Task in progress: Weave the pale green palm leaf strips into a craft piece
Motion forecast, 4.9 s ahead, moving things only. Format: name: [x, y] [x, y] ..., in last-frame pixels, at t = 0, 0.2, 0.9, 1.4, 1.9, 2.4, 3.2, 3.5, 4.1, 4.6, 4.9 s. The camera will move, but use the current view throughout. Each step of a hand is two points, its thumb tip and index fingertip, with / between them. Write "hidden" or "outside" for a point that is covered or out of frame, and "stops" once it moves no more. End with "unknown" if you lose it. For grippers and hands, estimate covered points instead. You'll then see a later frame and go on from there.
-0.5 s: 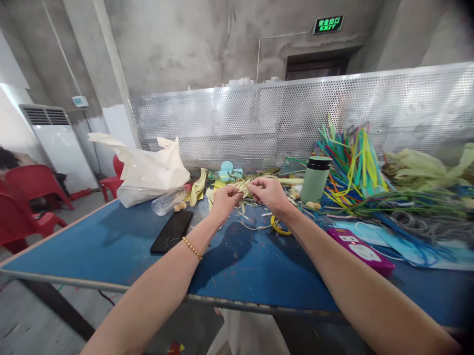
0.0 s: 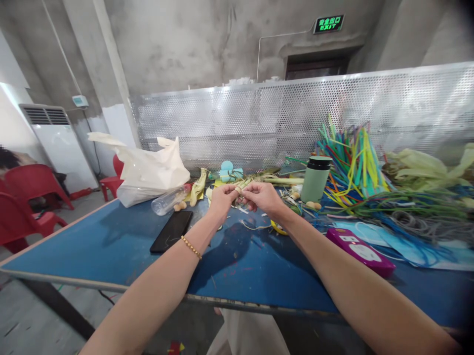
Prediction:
left hand: [244, 190]/[244, 194] [246, 192]/[244, 192] [247, 194]/[244, 192] [240, 191]/[238, 188] [238, 191]/[237, 187] [243, 192]/[242, 189] [246, 195]/[244, 191] [246, 194]/[245, 190] [246, 195]/[245, 189] [244, 194]/[241, 184] [246, 193]/[243, 185]
right hand: [238, 191]/[243, 197] [239, 192]/[244, 197] [242, 194]/[243, 197] [249, 191]/[246, 194] [238, 203]/[236, 203] [245, 189]/[246, 191] [246, 191]/[247, 193] [246, 191]/[247, 193] [246, 192]/[247, 194] [241, 189]/[242, 195] [241, 191]/[242, 194]

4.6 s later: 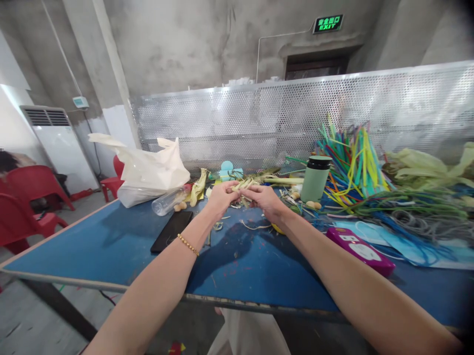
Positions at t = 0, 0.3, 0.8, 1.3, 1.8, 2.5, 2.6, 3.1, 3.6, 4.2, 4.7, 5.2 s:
left hand: [244, 194]/[241, 184] [246, 193]/[243, 185] [244, 190]/[241, 196] [245, 189]/[241, 195] [246, 189]/[241, 196] [245, 189]/[241, 196] [245, 190]/[240, 196] [245, 190]/[241, 196] [245, 190]/[241, 196] [242, 188]/[236, 192] [242, 191]/[237, 194] [243, 193]/[239, 196]

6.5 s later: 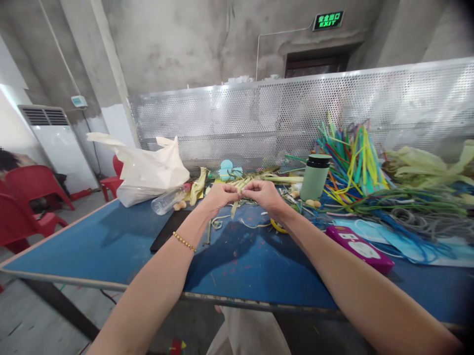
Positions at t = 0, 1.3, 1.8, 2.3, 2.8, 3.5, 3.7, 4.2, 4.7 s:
left hand: [244, 198]/[239, 199] [241, 197]/[238, 195] [239, 197]/[237, 197] [242, 200]/[239, 198] [242, 205]/[242, 202] [248, 210]/[246, 209] [250, 213]/[247, 211] [246, 199]/[241, 196] [248, 189]/[242, 196]
right hand: [240, 192]/[244, 194] [243, 183]/[243, 186] [246, 191]/[246, 196] [246, 195]/[245, 199] [239, 193]/[243, 195] [242, 193]/[243, 195] [240, 192]/[243, 193] stops

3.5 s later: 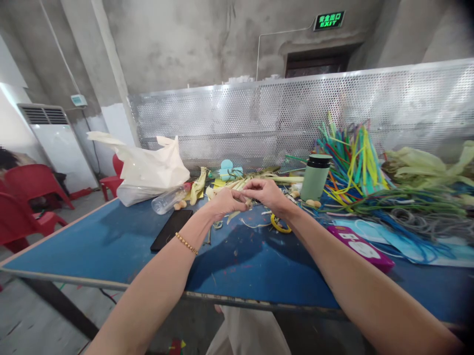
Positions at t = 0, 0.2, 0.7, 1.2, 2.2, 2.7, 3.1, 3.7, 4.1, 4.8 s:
left hand: [248, 210]/[246, 208] [250, 212]/[247, 210] [247, 198]/[242, 196] [248, 189]/[242, 196] [246, 190]/[238, 194] [244, 187]/[235, 193] [247, 192]/[238, 195] [246, 190]/[239, 192] [243, 189]/[237, 190] [244, 195]/[238, 193]
right hand: [242, 193]/[243, 195] [241, 191]/[243, 193] [243, 189]/[245, 192] [242, 188]/[246, 194] [241, 186]/[245, 193] [238, 196]/[247, 205] [240, 195]/[248, 203] [242, 198]/[244, 204] [240, 195]/[243, 203] [241, 191]/[246, 194]

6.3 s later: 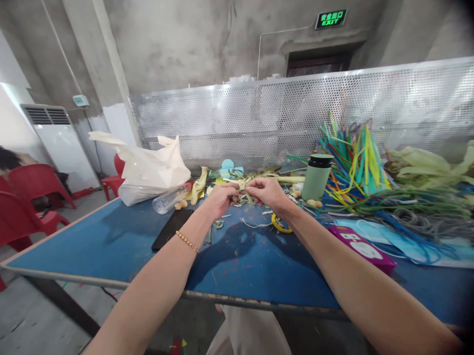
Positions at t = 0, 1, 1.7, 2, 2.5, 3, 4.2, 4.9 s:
left hand: [244, 195]/[239, 192] [243, 182]/[239, 190] [244, 187]/[239, 188] stops

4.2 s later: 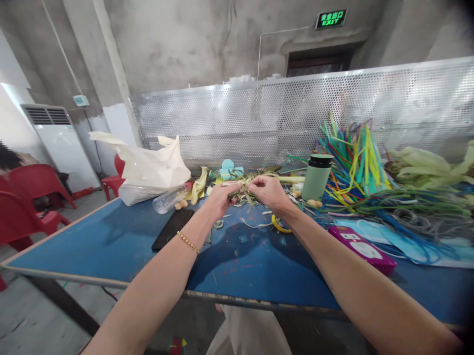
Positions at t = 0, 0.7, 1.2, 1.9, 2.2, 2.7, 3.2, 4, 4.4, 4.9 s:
right hand: [248, 187]/[249, 190] [243, 188]/[244, 190] [240, 194]/[239, 198] [245, 189]/[248, 191] [243, 188]/[246, 183] [245, 191]/[240, 190] [246, 180]/[247, 184] [246, 186]/[252, 186] [245, 187]/[247, 189] [249, 184]/[252, 184]

